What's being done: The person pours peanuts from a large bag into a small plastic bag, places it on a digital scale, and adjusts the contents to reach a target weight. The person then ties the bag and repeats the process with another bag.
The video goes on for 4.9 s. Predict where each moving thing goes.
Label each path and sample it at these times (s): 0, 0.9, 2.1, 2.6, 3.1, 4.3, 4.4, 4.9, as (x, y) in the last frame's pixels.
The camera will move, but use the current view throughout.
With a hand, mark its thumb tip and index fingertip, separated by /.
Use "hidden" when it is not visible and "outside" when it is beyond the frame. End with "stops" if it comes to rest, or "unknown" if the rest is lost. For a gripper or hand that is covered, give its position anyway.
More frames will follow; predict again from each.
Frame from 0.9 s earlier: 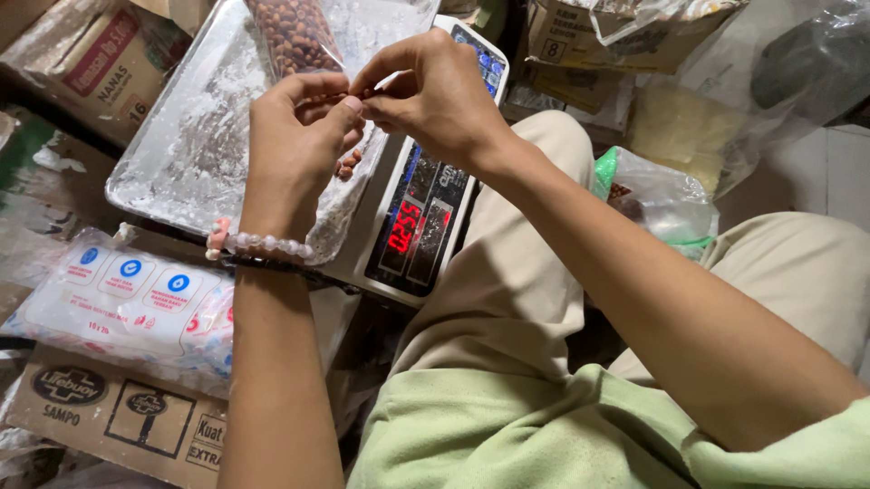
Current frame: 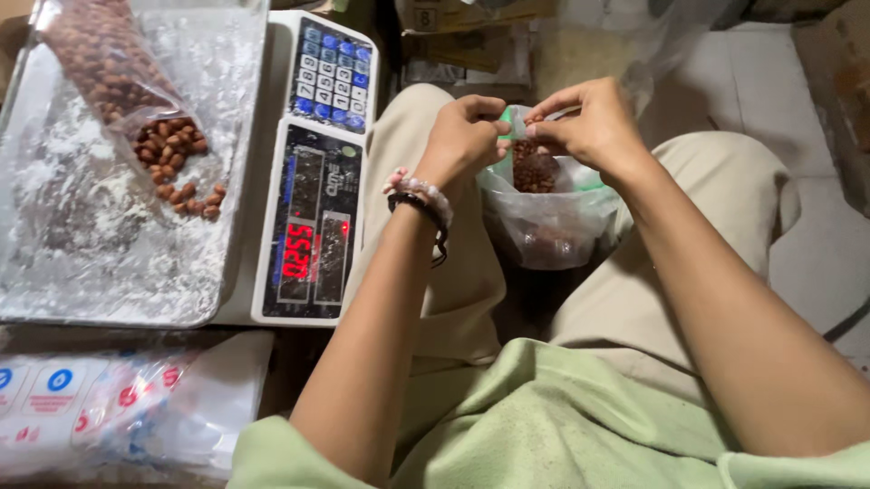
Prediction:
pinch of red-brown peanuts: (201, 202) (201, 202) (201, 202) (175, 201) (170, 200) (171, 141) (189, 130) (407, 76)
left hand: (504, 128)/(505, 110) (411, 94)/(426, 81) (187, 220)/(156, 209) (170, 208)/(168, 192) (170, 210)/(168, 199) (177, 147)/(162, 136) (194, 137)/(179, 126) (414, 81)/(396, 74)
right hand: (530, 127)/(529, 122) (425, 83)/(411, 69) (213, 201)/(183, 177) (196, 194)/(182, 192) (185, 194)/(176, 194) (188, 138)/(184, 126) (206, 127)/(205, 116) (421, 83)/(417, 74)

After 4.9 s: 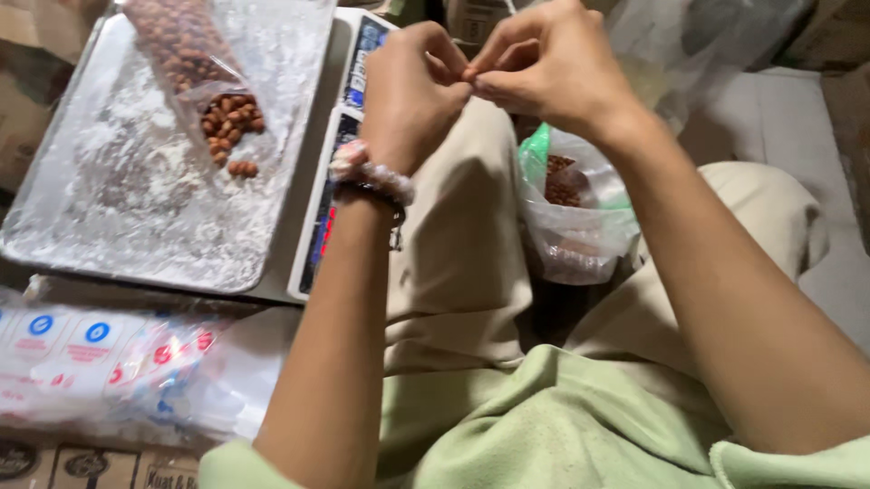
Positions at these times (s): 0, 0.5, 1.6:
left hand: (473, 81)/(457, 73) (584, 141)/(574, 124) (227, 145)/(237, 136)
right hand: (482, 82)/(479, 73) (596, 136)/(595, 118) (284, 138)/(263, 119)

